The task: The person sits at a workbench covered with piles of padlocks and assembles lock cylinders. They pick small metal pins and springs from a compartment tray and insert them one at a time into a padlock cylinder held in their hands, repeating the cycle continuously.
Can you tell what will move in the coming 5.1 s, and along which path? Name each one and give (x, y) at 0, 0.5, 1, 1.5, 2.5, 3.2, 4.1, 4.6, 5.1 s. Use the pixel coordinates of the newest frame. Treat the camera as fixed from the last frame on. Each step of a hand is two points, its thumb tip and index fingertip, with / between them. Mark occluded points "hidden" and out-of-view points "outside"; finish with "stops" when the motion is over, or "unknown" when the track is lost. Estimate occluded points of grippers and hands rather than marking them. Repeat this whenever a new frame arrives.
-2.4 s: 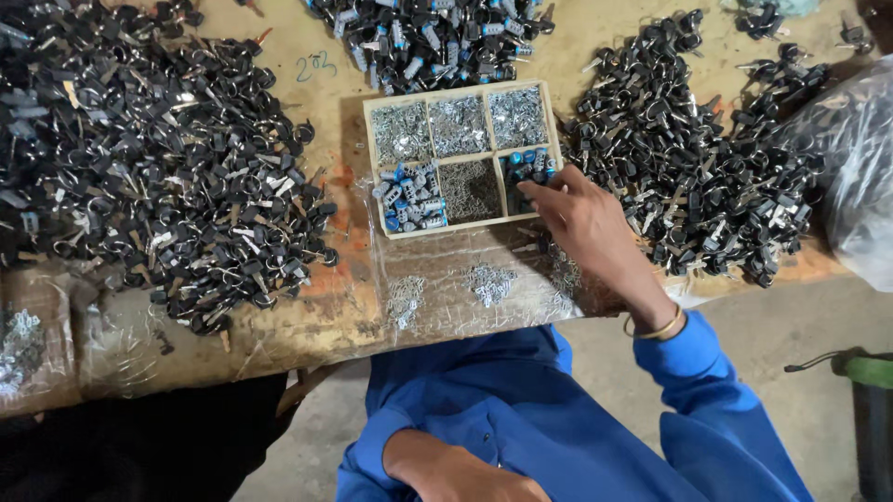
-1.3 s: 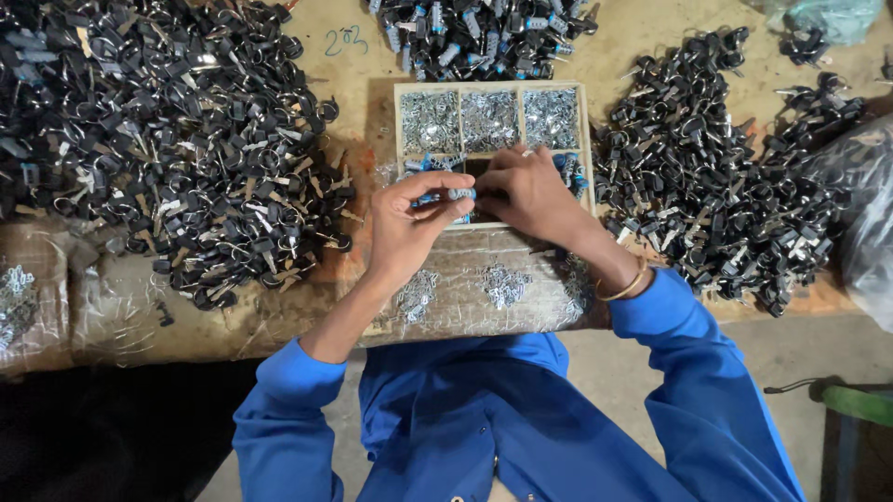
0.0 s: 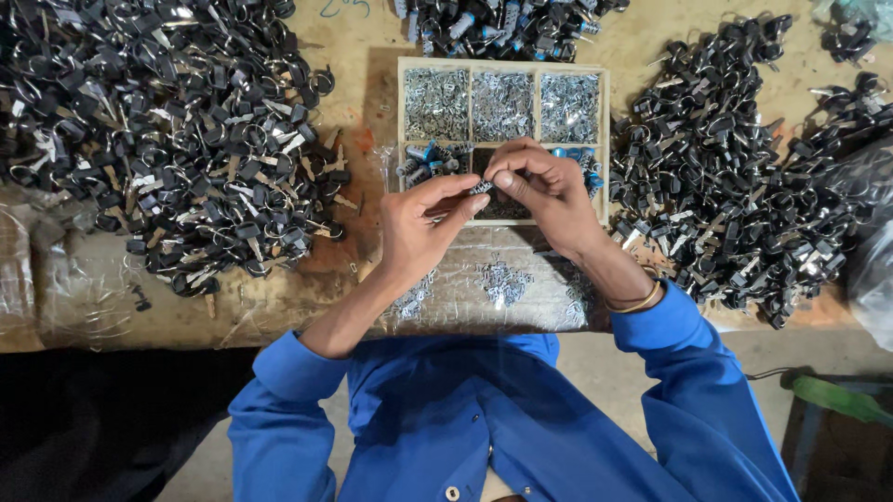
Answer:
right hand: (498, 180)/(490, 177) (499, 191)/(496, 177) (499, 191)/(491, 186) (504, 200)/(503, 189) (515, 184)/(518, 177) (510, 193)/(510, 179) (502, 191)/(501, 180) (503, 195)/(498, 183) (508, 197)/(491, 174)

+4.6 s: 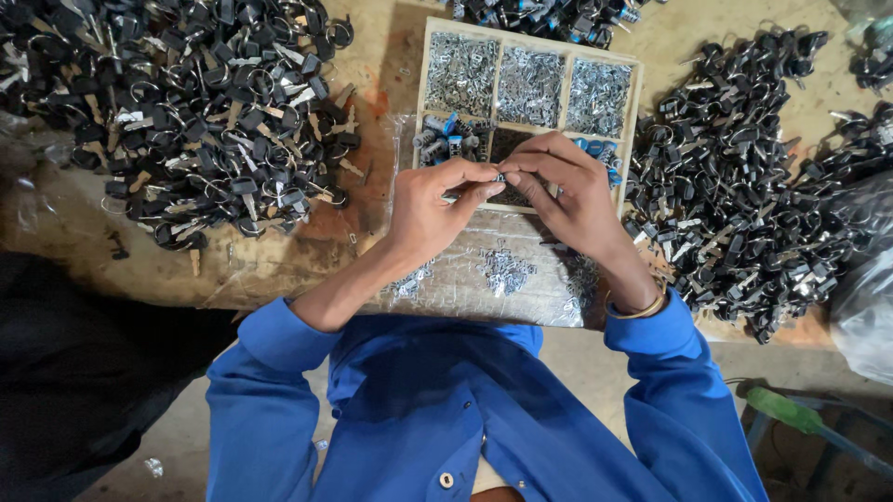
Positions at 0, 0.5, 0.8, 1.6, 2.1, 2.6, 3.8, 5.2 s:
small metal lock cylinder with blue cap: (498, 177) (500, 175) (508, 173) (501, 177) (503, 176) (501, 176) (501, 165) (459, 302)
left hand: (496, 186)/(492, 171) (496, 185)/(490, 173) (495, 184)/(491, 170) (494, 188)/(491, 173) (493, 191)/(492, 175) (492, 190)/(492, 173) (489, 178)/(486, 163) (453, 314)/(448, 297)
right hand: (511, 179)/(508, 165) (517, 181)/(503, 155) (523, 171)/(526, 159) (519, 184)/(520, 166) (518, 188)/(520, 173) (516, 193)/(511, 177) (577, 234)/(571, 213) (496, 324)/(498, 315)

